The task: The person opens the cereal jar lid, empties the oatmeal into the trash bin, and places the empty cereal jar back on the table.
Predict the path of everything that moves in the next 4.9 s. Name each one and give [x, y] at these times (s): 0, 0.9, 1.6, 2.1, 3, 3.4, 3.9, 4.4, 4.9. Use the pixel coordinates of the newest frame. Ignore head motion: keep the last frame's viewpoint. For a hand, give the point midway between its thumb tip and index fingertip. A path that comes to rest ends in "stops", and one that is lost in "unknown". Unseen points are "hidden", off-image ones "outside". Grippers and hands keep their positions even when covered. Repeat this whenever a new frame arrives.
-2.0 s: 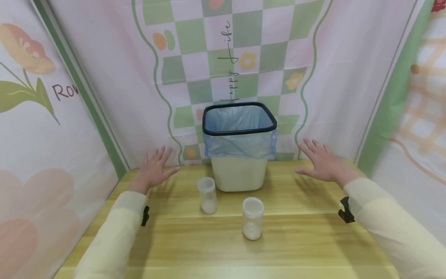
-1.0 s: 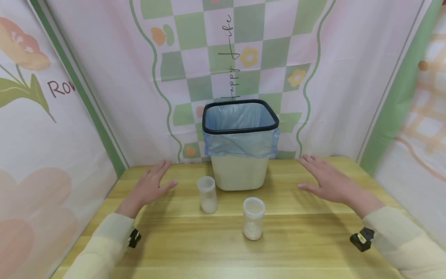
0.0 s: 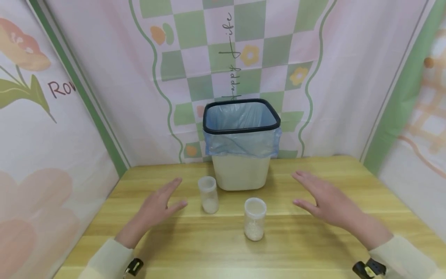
clear plastic oatmeal jar: [254, 222] [254, 222] [254, 222] [254, 222] [253, 223] [250, 221] [247, 221] [246, 223] [245, 226]
left hand: [193, 190] [220, 209] [245, 216] [258, 218] [265, 220] [261, 219] [260, 217] [259, 218] [258, 222]
right hand: [302, 188] [292, 202] [284, 206] [278, 206] [270, 208] [267, 207] [261, 206] stops

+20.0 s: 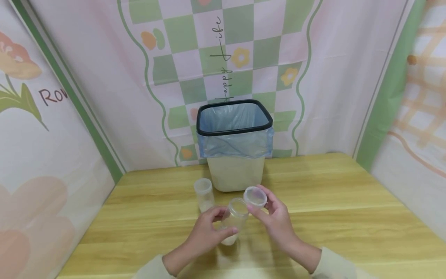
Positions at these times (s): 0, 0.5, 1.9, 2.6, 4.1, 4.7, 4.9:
round translucent jar lid: [255, 196] [265, 192] [283, 186] [288, 193] hidden hidden hidden
right hand: [262, 196] [271, 191] [291, 186] [301, 193] [296, 197] stops

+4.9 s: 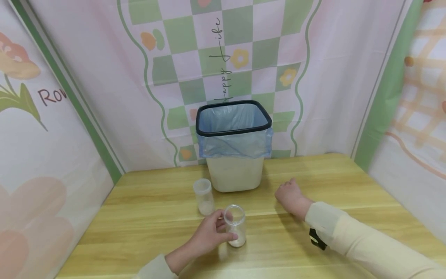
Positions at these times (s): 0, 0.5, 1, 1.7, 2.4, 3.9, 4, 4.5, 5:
left hand: [244, 227] [244, 227] [244, 226] [244, 219] stops

